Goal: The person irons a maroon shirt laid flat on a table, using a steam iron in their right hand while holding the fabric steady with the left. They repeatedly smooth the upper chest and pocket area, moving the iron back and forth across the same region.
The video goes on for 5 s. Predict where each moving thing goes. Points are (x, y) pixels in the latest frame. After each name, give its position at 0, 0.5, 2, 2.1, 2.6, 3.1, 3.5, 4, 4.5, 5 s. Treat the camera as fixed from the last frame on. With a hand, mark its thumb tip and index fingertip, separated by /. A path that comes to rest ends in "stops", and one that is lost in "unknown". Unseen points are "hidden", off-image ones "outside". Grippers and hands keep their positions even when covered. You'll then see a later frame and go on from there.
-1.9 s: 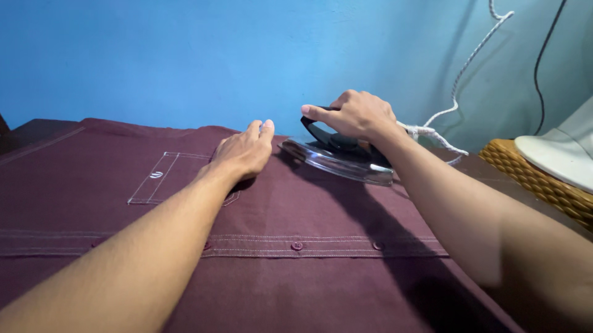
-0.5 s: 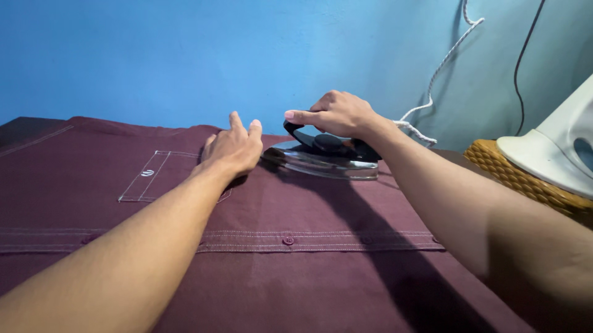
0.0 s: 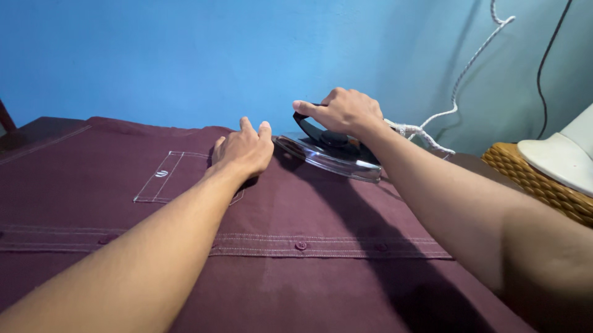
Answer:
black and chrome clothes iron: (334, 150) (335, 153) (309, 143) (308, 144) (308, 146) (308, 145) (306, 145) (299, 145) (293, 143) (315, 144)
left hand: (264, 124)/(244, 126) (257, 131)/(248, 122) (218, 146)/(208, 129) (218, 147)/(209, 129) (219, 148)/(210, 130) (220, 148)/(210, 131) (219, 148)/(209, 131) (217, 145)/(210, 129) (216, 148)/(217, 130) (222, 152)/(224, 136)
right hand: (291, 108)/(322, 121) (302, 119)/(329, 131) (268, 106)/(295, 116) (267, 105)/(296, 115) (272, 116)/(295, 124) (268, 111)/(295, 122) (268, 114)/(291, 123) (258, 110)/(286, 124) (252, 109)/(281, 122) (275, 107)/(305, 124)

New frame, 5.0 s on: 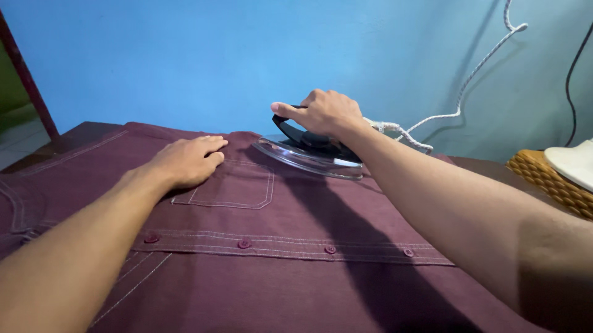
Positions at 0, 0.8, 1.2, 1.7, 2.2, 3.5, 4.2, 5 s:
black and chrome clothes iron: (313, 149) (316, 152) (298, 150) (284, 149) (321, 152) (323, 156) (290, 150) (223, 174)
left hand: (218, 156)/(222, 140) (220, 156)/(222, 139) (219, 157)/(222, 139) (218, 154)/(212, 127) (235, 154)/(225, 145) (207, 156)/(212, 141) (172, 161)/(171, 144) (112, 172)/(103, 161)
right hand: (271, 110)/(304, 128) (274, 114)/(304, 128) (253, 111)/(289, 129) (236, 111)/(274, 126) (277, 112)/(310, 127) (280, 116)/(325, 135) (246, 111)/(275, 126) (156, 130)/(215, 146)

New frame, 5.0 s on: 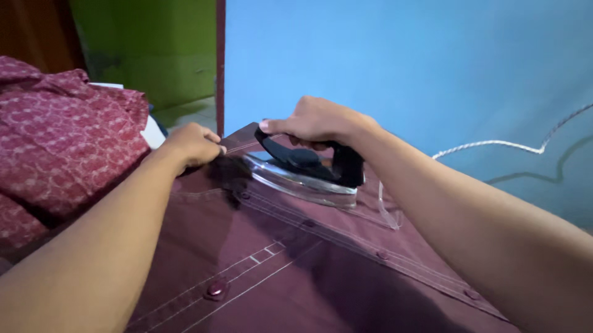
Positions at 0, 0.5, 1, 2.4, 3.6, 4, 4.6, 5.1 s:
black and chrome clothes iron: (304, 170) (320, 177) (387, 201) (428, 210) (423, 201) (425, 206) (440, 205) (473, 216)
left hand: (222, 152)/(218, 143) (236, 149)/(233, 141) (299, 153)/(312, 144) (345, 172)/(348, 156) (352, 169)/(353, 154) (374, 177)/(371, 169) (368, 177)/(364, 158) (358, 171)/(354, 151)
right hand: (262, 125)/(302, 145) (274, 129)/(319, 150) (349, 151)/(389, 175) (394, 157)/(433, 184) (397, 149)/(439, 179) (403, 150)/(435, 178) (424, 150)/(455, 182) (452, 159)/(491, 194)

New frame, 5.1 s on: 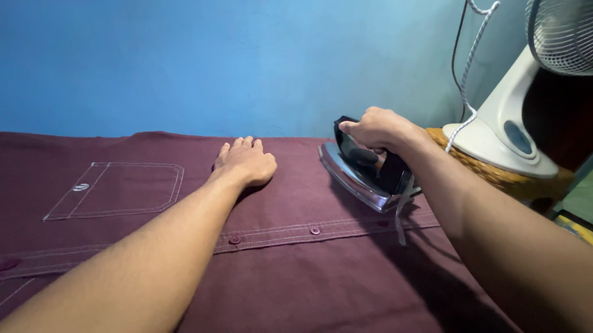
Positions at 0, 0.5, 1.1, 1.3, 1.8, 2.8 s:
black and chrome clothes iron: (366, 168) (365, 158) (387, 167) (386, 165) (383, 161) (426, 171)
right hand: (340, 125)/(373, 148) (344, 118)/(371, 137) (366, 127)/(396, 150) (364, 125)/(394, 147) (365, 122)/(391, 143) (398, 126)/(410, 111)

